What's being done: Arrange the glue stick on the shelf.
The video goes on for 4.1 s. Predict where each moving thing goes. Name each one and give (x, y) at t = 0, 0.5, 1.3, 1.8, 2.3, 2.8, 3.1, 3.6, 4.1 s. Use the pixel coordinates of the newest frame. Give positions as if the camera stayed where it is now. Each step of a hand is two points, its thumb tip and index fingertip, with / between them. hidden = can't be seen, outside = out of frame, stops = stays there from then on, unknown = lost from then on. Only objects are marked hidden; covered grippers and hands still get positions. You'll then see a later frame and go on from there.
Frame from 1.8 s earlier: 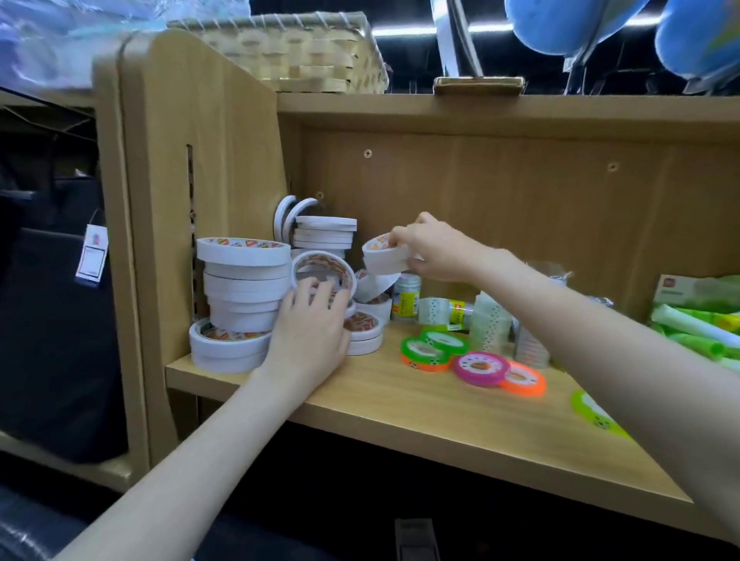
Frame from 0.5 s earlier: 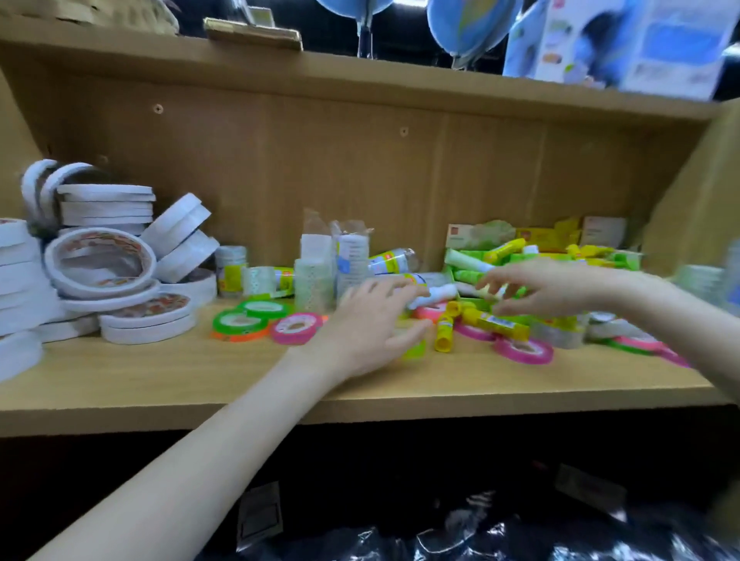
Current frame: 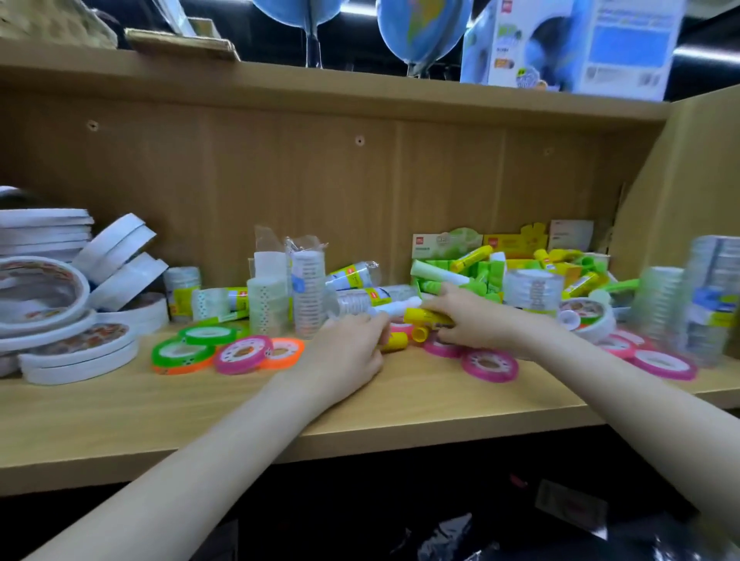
bunch of yellow glue sticks: (425, 317) (476, 201) (519, 260) (550, 263) hidden hidden hidden hidden hidden
yellow glue stick: (393, 340) (405, 292) (433, 268) (432, 267) (428, 264) hidden hidden hidden hidden
white glue stick: (395, 308) (408, 306) (452, 274) (453, 274) (459, 266) (465, 258) (473, 268) stops
wide pack of clear tape with yellow label: (533, 296) (533, 296) (533, 296) (533, 296) (533, 296) (533, 296) (533, 296) (533, 311) (478, 263)
left hand: (379, 342)/(385, 334) (395, 299)/(387, 284) (422, 274)/(412, 272) (432, 274)/(426, 271) (432, 279)/(426, 275) (450, 315)/(449, 282) (443, 308)/(441, 277) (463, 325)/(464, 311) (315, 305)/(318, 294)
right hand: (433, 333)/(428, 324) (470, 217)/(478, 220) (518, 267)/(523, 253) (553, 241)/(544, 235) (431, 260)/(425, 260) (472, 276)/(471, 274) (477, 267)/(476, 266) (513, 305)/(505, 274) (458, 243)/(453, 215)

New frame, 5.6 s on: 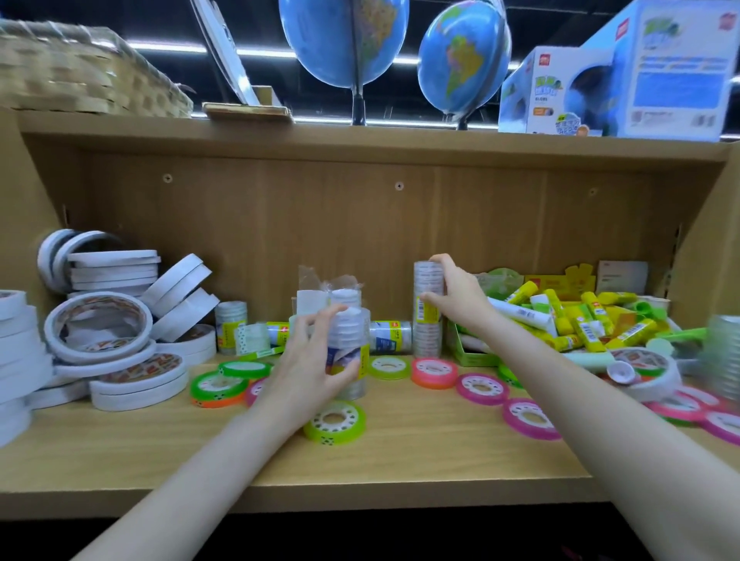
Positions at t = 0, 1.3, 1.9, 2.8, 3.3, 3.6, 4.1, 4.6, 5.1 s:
magenta tape roll: (533, 418) (533, 418) (474, 406) (410, 348) stops
magenta tape roll: (482, 387) (482, 387) (482, 387) (411, 355) stops
pale green-white glue stick: (587, 361) (587, 361) (587, 361) (587, 361) (587, 361) (583, 363) (576, 365) (500, 340) (479, 348)
white glue stick: (622, 372) (622, 372) (622, 372) (622, 372) (622, 372) (615, 373) (604, 373) (576, 357) (572, 360)
left hand: (359, 355)/(350, 302) (362, 422)/(361, 401) (410, 404)/(408, 365) (399, 407)/(388, 387) (463, 367)/(478, 341) (626, 388)/(621, 343) (549, 365)/(562, 350) (504, 328)/(500, 312) (485, 335)/(486, 312)
right hand: (420, 294)/(426, 263) (465, 360)/(458, 353) (464, 417)/(452, 379) (417, 352)/(410, 329) (625, 357)/(615, 344) (627, 398)/(626, 379) (588, 373)/(591, 358) (565, 328)/(570, 336) (556, 341)/(554, 328)

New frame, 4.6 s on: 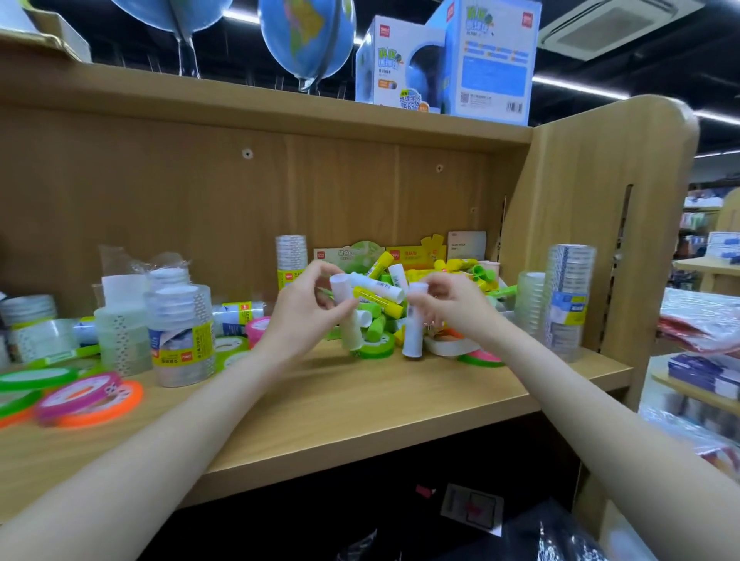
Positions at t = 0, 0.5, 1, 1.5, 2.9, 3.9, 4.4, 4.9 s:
pale green-white glue stick: (346, 310) (336, 321) (367, 319) stops
green tape roll: (375, 345) (375, 345) (375, 348) (413, 355) (298, 355) stops
thin white double-sided tape roll: (451, 344) (451, 344) (451, 344) (451, 344) (451, 344) (487, 281) (461, 284) (470, 255)
left hand: (355, 299)/(348, 283) (342, 307)/(344, 285) (345, 334)/(385, 317) (380, 324)/(394, 284) (266, 358)/(287, 336) (413, 366)/(442, 325) (430, 358)/(450, 339) (438, 358)/(451, 347)
right hand: (410, 294)/(415, 301) (402, 306)/(401, 295) (381, 355)/(370, 336) (406, 359)/(401, 342) (399, 334)/(395, 333) (506, 285)/(496, 281) (505, 284)/(484, 287) (489, 280)/(489, 270)

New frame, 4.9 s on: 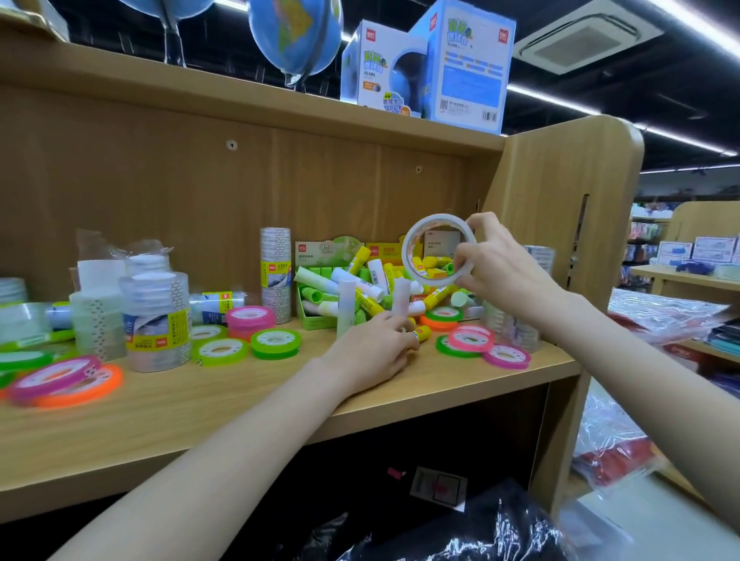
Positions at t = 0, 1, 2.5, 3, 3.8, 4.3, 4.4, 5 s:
thin white double-sided tape roll: (438, 250) (203, 322) outside outside outside stops
pink tape roll: (471, 338) (471, 338) (471, 338) (471, 338) (471, 338) (471, 338) (471, 338) (424, 360)
green tape roll: (457, 348) (457, 348) (457, 348) (457, 348) (457, 348) (457, 348) (457, 348) (409, 374)
magenta tape roll: (506, 356) (506, 356) (506, 356) (506, 356) (506, 356) (506, 356) (481, 356) (460, 368)
left hand: (408, 346)/(420, 336) (161, 346)/(176, 315) outside outside (16, 353)/(50, 312) (404, 356)/(425, 330) (416, 357)/(428, 344) (394, 356)/(408, 327)
right hand: (456, 274)/(456, 264) (374, 360)/(394, 312) outside outside (280, 309)/(267, 299) (462, 372)/(461, 360) (454, 362)/(455, 334) (422, 382)/(411, 347)

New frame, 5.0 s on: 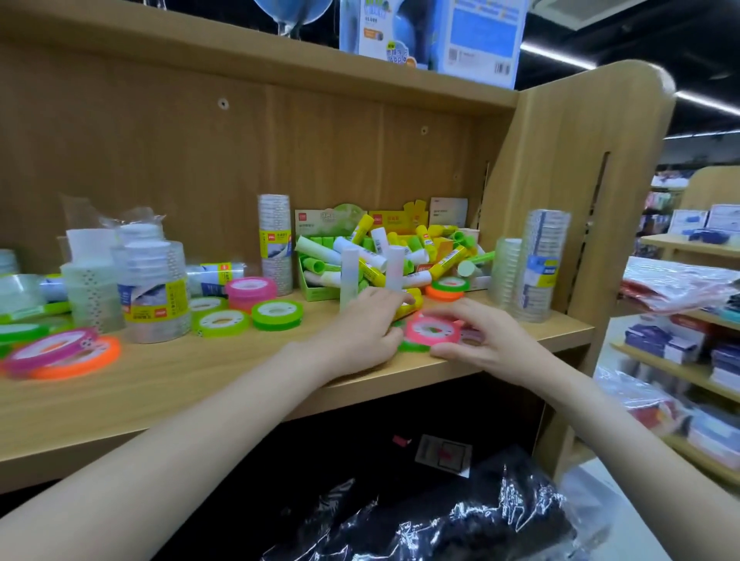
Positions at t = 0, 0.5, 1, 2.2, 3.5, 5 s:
pink tape roll: (431, 330) (406, 334) (404, 344) (333, 348) (148, 371) (222, 299)
green tape roll: (415, 344) (402, 351) (399, 357) hidden hidden (216, 316)
pink tape roll: hidden (413, 318) (424, 335) hidden (186, 357) (221, 326)
magenta tape roll: (468, 337) (456, 337) (456, 337) (456, 337) (271, 367) (275, 313)
green and orange tape roll pair: (447, 288) (446, 290) (475, 309) (460, 315) (287, 344) (280, 293)
yellow glue stick: (407, 304) (407, 304) (407, 304) (407, 304) (407, 304) (405, 322)
left hand: (400, 325)/(413, 296) (409, 342)/(422, 319) (438, 364)/(451, 317) (376, 357)/(345, 350) (193, 377)/(179, 343) (387, 320)/(397, 292)
right hand: (429, 352)/(417, 316) (433, 297)/(434, 273) (453, 319)/(453, 303) (436, 327)/(433, 304) (252, 379)/(254, 329) (408, 329)/(414, 318)

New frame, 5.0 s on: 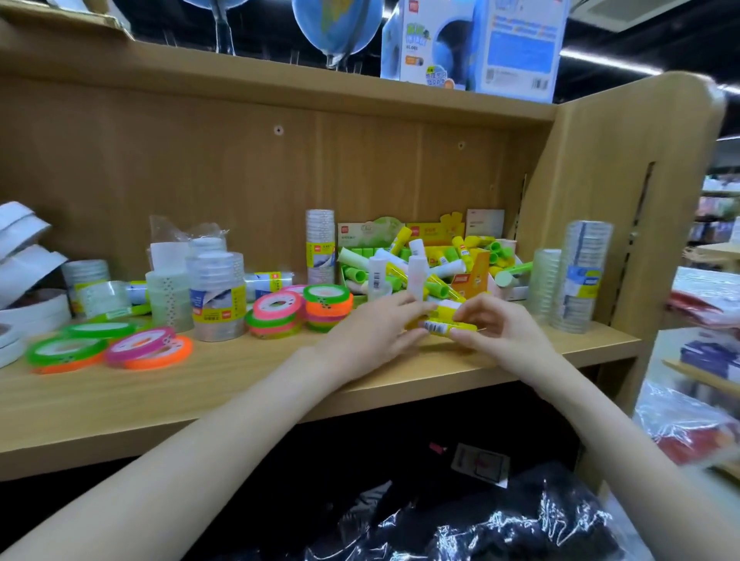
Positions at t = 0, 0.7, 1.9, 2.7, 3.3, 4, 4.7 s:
yellow glue stick: (446, 329) (431, 303) (480, 276) (480, 282) stops
tall pack of clear tape with blue label: (582, 276) (582, 276) (582, 276) (580, 275) (412, 279) (413, 275) outside
short stack of clear tape: (545, 283) (545, 283) (545, 283) (545, 283) (551, 281) (475, 305) (194, 322)
left hand: (429, 327)/(438, 300) (420, 308)/(421, 293) (399, 311)/(405, 300) (403, 317)/(412, 303) (434, 312)/(414, 268) (435, 317)/(410, 274) (55, 344)/(14, 306)
right hand: (449, 335)/(454, 325) (464, 283)/(483, 270) (476, 288)/(484, 277) (553, 297)/(616, 248) (531, 282)/(548, 236) (459, 311)/(476, 266) (180, 335)/(200, 276)

